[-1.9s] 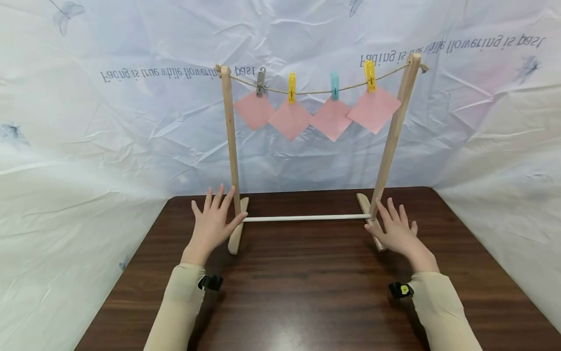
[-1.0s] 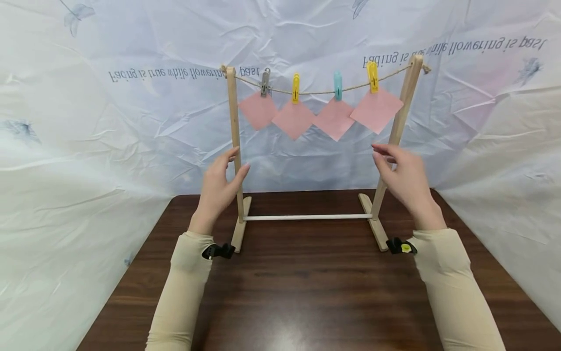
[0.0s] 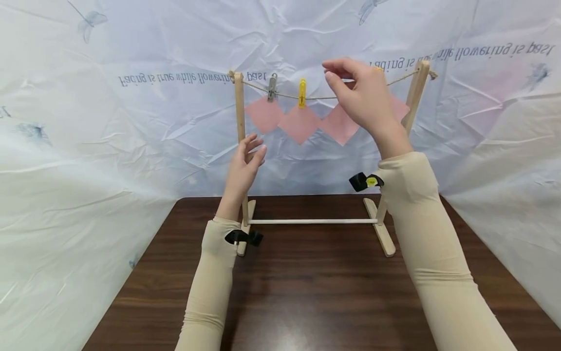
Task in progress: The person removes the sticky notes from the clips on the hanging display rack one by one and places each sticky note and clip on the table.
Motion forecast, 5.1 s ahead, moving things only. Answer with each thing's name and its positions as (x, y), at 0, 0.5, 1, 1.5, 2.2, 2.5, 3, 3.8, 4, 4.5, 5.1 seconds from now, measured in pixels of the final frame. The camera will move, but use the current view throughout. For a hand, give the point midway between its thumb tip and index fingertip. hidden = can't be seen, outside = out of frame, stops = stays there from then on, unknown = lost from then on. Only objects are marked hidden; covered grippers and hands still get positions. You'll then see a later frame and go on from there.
gray clothespin: (273, 87) (273, 87) (273, 87) (272, 87) (271, 94) (270, 95) (271, 94) (270, 84) (269, 76) stops
right hand: (326, 67) (301, 43) (286, 44) (273, 60) (274, 84) (270, 86) (269, 79) (270, 71) (271, 61) stops

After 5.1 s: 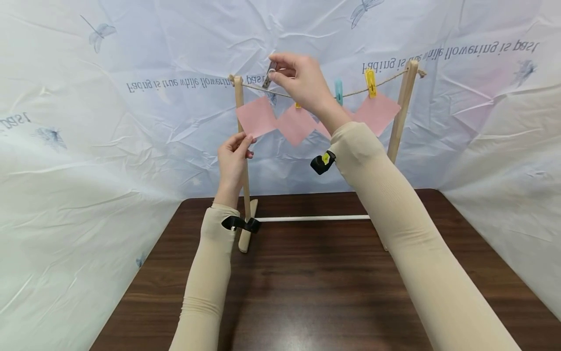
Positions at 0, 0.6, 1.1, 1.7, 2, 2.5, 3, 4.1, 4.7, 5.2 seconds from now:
pink sticky note: (257, 117) (249, 119) (234, 127) (216, 146) (207, 155) (206, 174) (209, 194) (219, 226) (222, 233) (218, 235)
gray clothespin: (268, 77) (284, 83) (312, 89) (341, 107) (355, 119) (374, 137) (393, 157) (411, 204) (409, 224) (406, 233)
left hand: (253, 133) (243, 135) (226, 142) (207, 158) (197, 168) (195, 186) (198, 203) (207, 232) (208, 237) (205, 241)
right hand: (270, 64) (284, 71) (311, 77) (341, 92) (358, 104) (378, 128) (398, 147) (417, 195) (414, 217) (408, 226)

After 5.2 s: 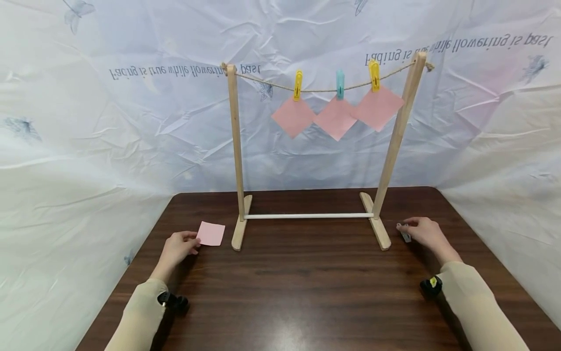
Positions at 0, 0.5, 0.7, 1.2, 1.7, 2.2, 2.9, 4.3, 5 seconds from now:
left hand: (197, 239) (197, 240) (198, 241) (199, 242) (197, 233) (200, 219) (222, 196) (251, 147) (274, 136)
right hand: (407, 226) (405, 229) (405, 229) (406, 229) (413, 219) (418, 204) (402, 187) (366, 128) (334, 82)

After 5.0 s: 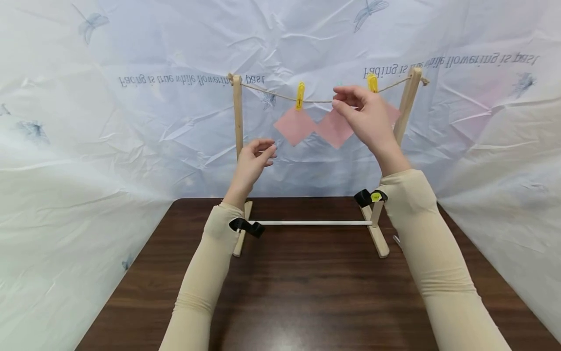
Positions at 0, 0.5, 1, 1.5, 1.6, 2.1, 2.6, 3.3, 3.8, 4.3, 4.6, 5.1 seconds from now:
pink sticky note: (295, 126) (295, 126) (296, 125) (292, 126) (290, 125) (287, 124) (287, 123) (284, 124) (281, 126) (252, 121) (226, 116) (175, 132)
yellow clothespin: (300, 96) (300, 96) (301, 96) (302, 96) (302, 96) (302, 98) (300, 93) (302, 86) (306, 90) (337, 92) (367, 93) (425, 107)
left hand: (276, 143) (292, 140) (295, 144) (286, 144) (284, 143) (278, 140) (278, 141) (275, 141) (270, 141) (243, 138) (213, 135) (163, 148)
right hand: (335, 93) (313, 78) (303, 78) (302, 81) (302, 81) (305, 86) (304, 82) (307, 75) (307, 76) (341, 83) (372, 80) (432, 91)

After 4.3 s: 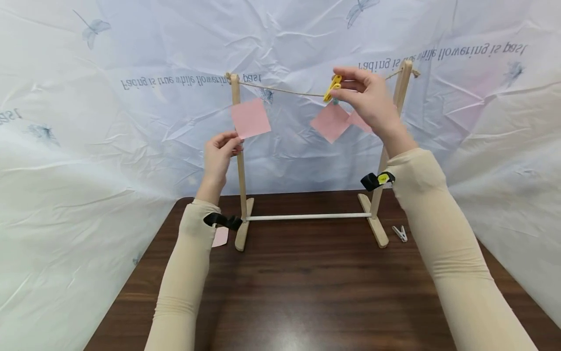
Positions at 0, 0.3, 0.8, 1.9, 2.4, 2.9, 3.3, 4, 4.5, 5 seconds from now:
pink sticky note: (251, 119) (225, 115) (178, 132) (176, 183) (181, 200) (187, 213) (191, 221) (186, 227) stops
yellow clothespin: (332, 88) (360, 88) (417, 99) (435, 166) (428, 195) (421, 216) (418, 224) (417, 229) stops
left hand: (242, 135) (213, 133) (165, 147) (157, 196) (162, 212) (168, 226) (171, 233) (165, 240) stops
right hand: (334, 79) (364, 75) (422, 83) (439, 157) (431, 186) (426, 209) (422, 218) (420, 222) stops

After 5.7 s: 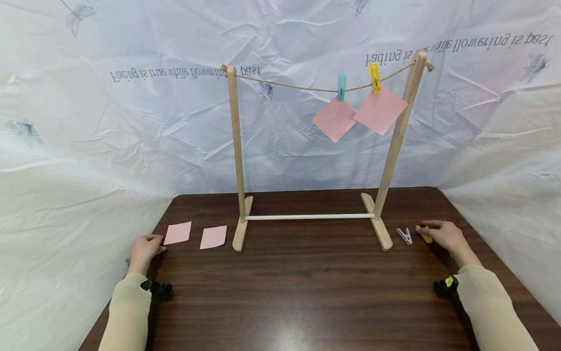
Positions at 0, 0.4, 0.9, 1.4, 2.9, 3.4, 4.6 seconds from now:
left hand: (157, 241) (158, 236) (189, 217) (225, 202) (312, 149) (325, 133) (324, 131)
right hand: (427, 225) (436, 223) (444, 211) (427, 199) (390, 142) (387, 103) (345, 63)

